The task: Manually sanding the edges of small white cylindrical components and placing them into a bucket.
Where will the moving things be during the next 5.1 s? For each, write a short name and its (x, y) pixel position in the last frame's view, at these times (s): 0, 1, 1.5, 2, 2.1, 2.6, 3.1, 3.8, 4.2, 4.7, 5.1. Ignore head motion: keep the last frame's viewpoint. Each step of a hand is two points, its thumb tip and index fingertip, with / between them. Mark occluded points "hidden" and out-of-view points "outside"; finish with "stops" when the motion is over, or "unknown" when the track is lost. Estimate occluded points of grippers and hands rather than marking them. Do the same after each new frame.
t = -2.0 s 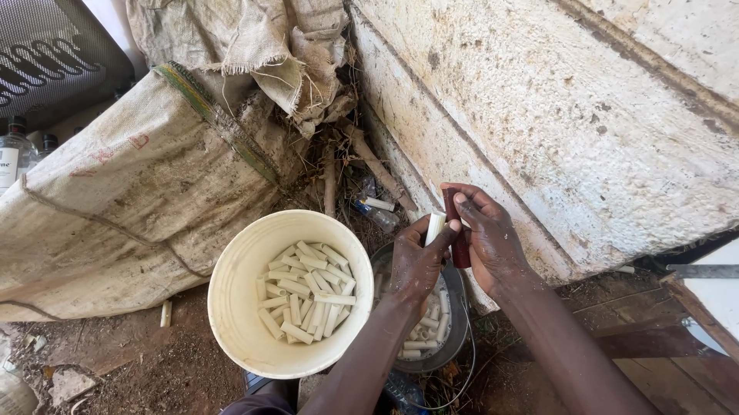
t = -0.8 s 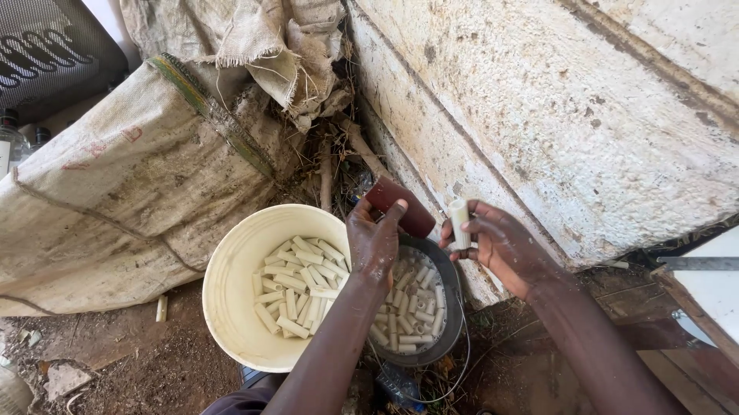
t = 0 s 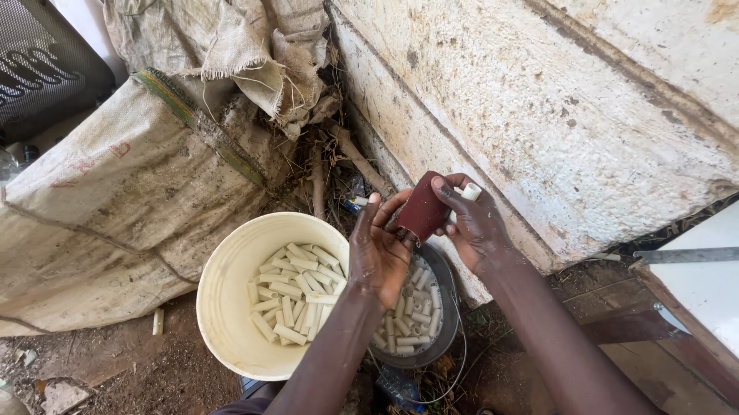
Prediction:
dark red sandpaper piece: (423, 209) (406, 208) (411, 222) (403, 214) (409, 221) (402, 216) (401, 215) (395, 218) (399, 225) (394, 223) (386, 216)
small white tube: (466, 196) (439, 198) (435, 200) (425, 202) (428, 225) (439, 204) (423, 220) (431, 207) (428, 211) (418, 223) (452, 203)
left hand: (383, 197)/(403, 194) (401, 209)/(406, 200) (396, 208)/(417, 204) (392, 205)/(412, 208) (389, 204)/(411, 209) (385, 201)/(408, 194) (389, 209)/(404, 203) (378, 211)/(394, 204) (386, 216)/(402, 217) (395, 210)/(413, 208) (364, 204)/(384, 196)
right hand: (430, 180)/(439, 188) (420, 201)/(423, 195) (414, 215)/(410, 214) (415, 196)/(418, 196) (420, 196)/(422, 198) (434, 193)/(431, 201) (409, 205)/(410, 215) (413, 197)/(419, 206) (403, 216)/(407, 218) (402, 222)/(407, 225) (441, 193)/(438, 197)

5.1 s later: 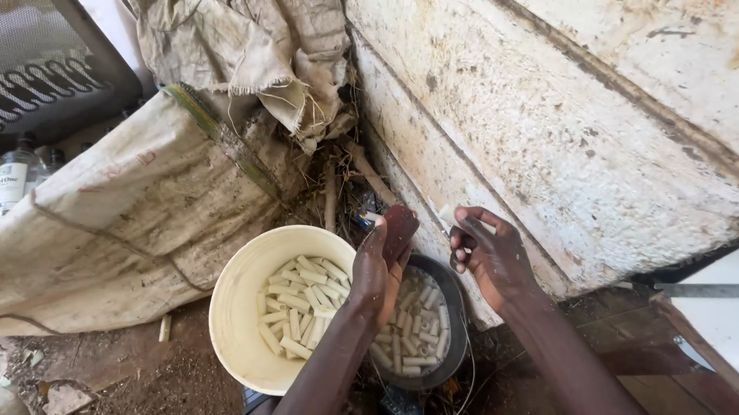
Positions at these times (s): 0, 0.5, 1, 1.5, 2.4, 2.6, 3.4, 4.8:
dark red sandpaper piece: (398, 232) (399, 222) (401, 223) (393, 217) (384, 226) (387, 238) (389, 221) (405, 227)
small white tube: (464, 221) (442, 218) (413, 254) (404, 244) (400, 241) (417, 238) (420, 234) (425, 234)
left hand: (377, 219)/(396, 212) (381, 214)/(397, 207) (378, 218)/(401, 214) (373, 221)/(395, 218) (371, 228)/(390, 215) (381, 234)/(401, 223) (385, 228)/(387, 221) (391, 221)/(408, 219)
right hand: (454, 211)/(450, 215) (447, 214)/(437, 211) (409, 251)/(408, 246) (411, 243)/(408, 246) (409, 240)/(408, 240) (407, 240)/(415, 232) (413, 239)/(412, 227) (426, 226)/(421, 228)

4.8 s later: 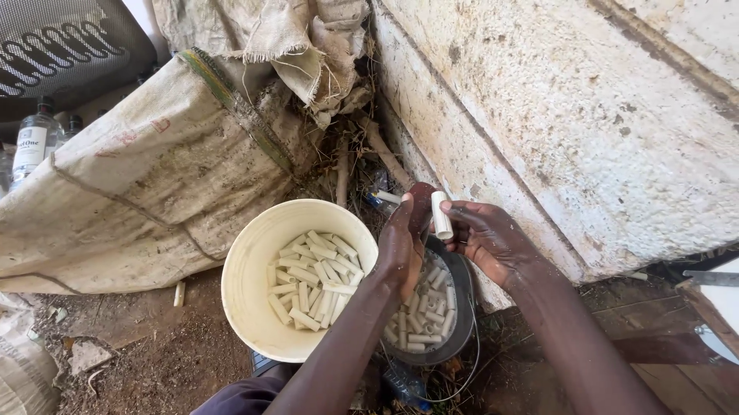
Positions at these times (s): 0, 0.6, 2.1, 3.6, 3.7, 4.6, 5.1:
dark red sandpaper piece: (421, 207) (418, 207) (405, 218) (410, 203) (412, 207) (410, 191) (417, 196)
small white tube: (441, 216) (447, 201) (480, 180) (435, 210) (435, 212) (442, 200) (459, 198)
left hand: (408, 200)/(425, 200) (402, 202)/(420, 206) (392, 209)/(406, 205) (391, 207)/(407, 202) (386, 211)/(405, 204) (417, 186)/(412, 196) (408, 189)/(409, 204)
right hand: (444, 207)/(437, 210) (425, 213)/(430, 210) (459, 181)/(468, 171) (414, 217)/(421, 218) (424, 207)/(431, 211) (440, 193)/(440, 191) (443, 188)/(449, 184)

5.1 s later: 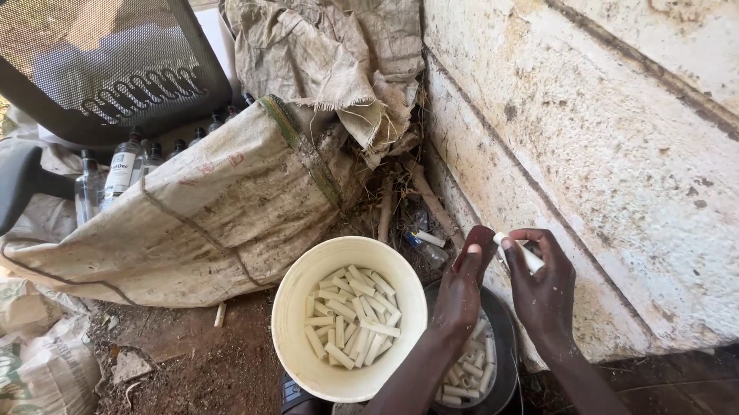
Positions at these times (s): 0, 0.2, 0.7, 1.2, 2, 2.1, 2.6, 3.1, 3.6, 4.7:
dark red sandpaper piece: (477, 247) (474, 248) (480, 248) (465, 254) (465, 249) (466, 250) (455, 244) (465, 244) (472, 249) (474, 255)
small white tube: (520, 252) (511, 251) (525, 245) (502, 252) (509, 252) (503, 255) (511, 245) (498, 242) (497, 251) (495, 253)
left hand: (473, 241)/(464, 252) (469, 242)/(460, 258) (477, 246)/(472, 248) (455, 245)/(458, 253) (450, 248)/(467, 239) (452, 244)/(474, 234) (465, 240)/(466, 225) (472, 239)/(464, 243) (473, 244)/(473, 246) (462, 252)/(479, 250)
right hand: (505, 241)/(508, 237) (496, 247)/(503, 235) (515, 237)/(524, 226) (484, 255)/(492, 238) (502, 256)/(502, 244) (501, 260)/(495, 247) (506, 247)/(504, 237) (508, 249)/(500, 230) (491, 261)/(486, 226) (487, 265)/(491, 236)

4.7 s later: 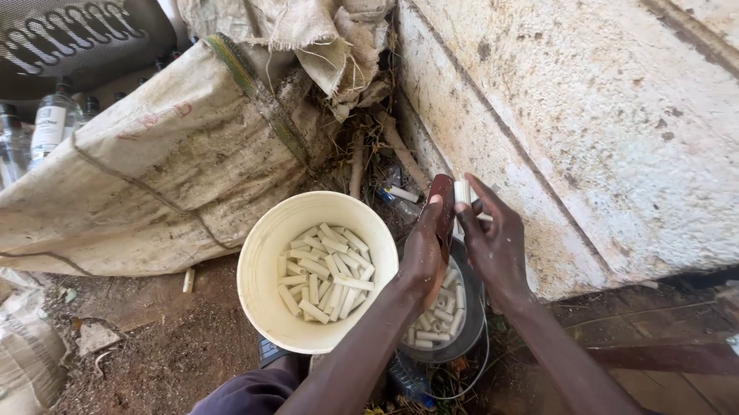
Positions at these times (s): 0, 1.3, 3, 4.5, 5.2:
dark red sandpaper piece: (442, 202) (439, 193) hidden (455, 252) hidden
small white tube: (463, 198) (464, 205) hidden (468, 214) (350, 260)
left hand: (429, 198)/(448, 197) (434, 199)/(440, 186) (422, 287)/(421, 293) (438, 261)/(446, 242) (422, 248)/(426, 255)
right hand: (455, 210)/(460, 181) (481, 197)/(469, 183) (434, 271)/(437, 263) (454, 219)/(460, 199) (410, 235)/(404, 196)

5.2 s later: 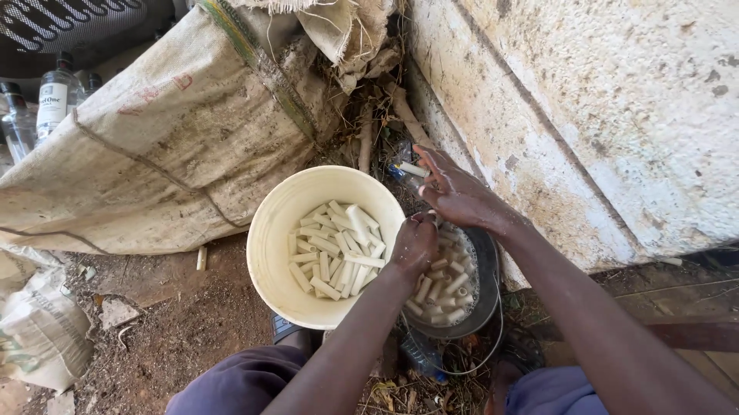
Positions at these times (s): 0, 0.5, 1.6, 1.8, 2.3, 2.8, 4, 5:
dark red sandpaper piece: hidden hidden (449, 204) (443, 207) (445, 205) (448, 201) (456, 193) (443, 173)
small white tube: hidden hidden (470, 179) (463, 182) (468, 191) (464, 197) (487, 178) (485, 177)
left hand: (432, 213)/(437, 221) (453, 217)/(457, 225) (431, 191)/(437, 184) (433, 195)/(448, 184) (433, 183)/(456, 181) (434, 191)/(459, 190) (439, 180)/(463, 181) (418, 160)/(445, 158)
right hand: (419, 196)/(413, 157) (455, 295)/(446, 282) (451, 187)/(458, 181) (450, 190)/(454, 186) (451, 188)/(454, 188) (448, 191)/(450, 195) (460, 186)/(461, 180) (480, 170)/(479, 174)

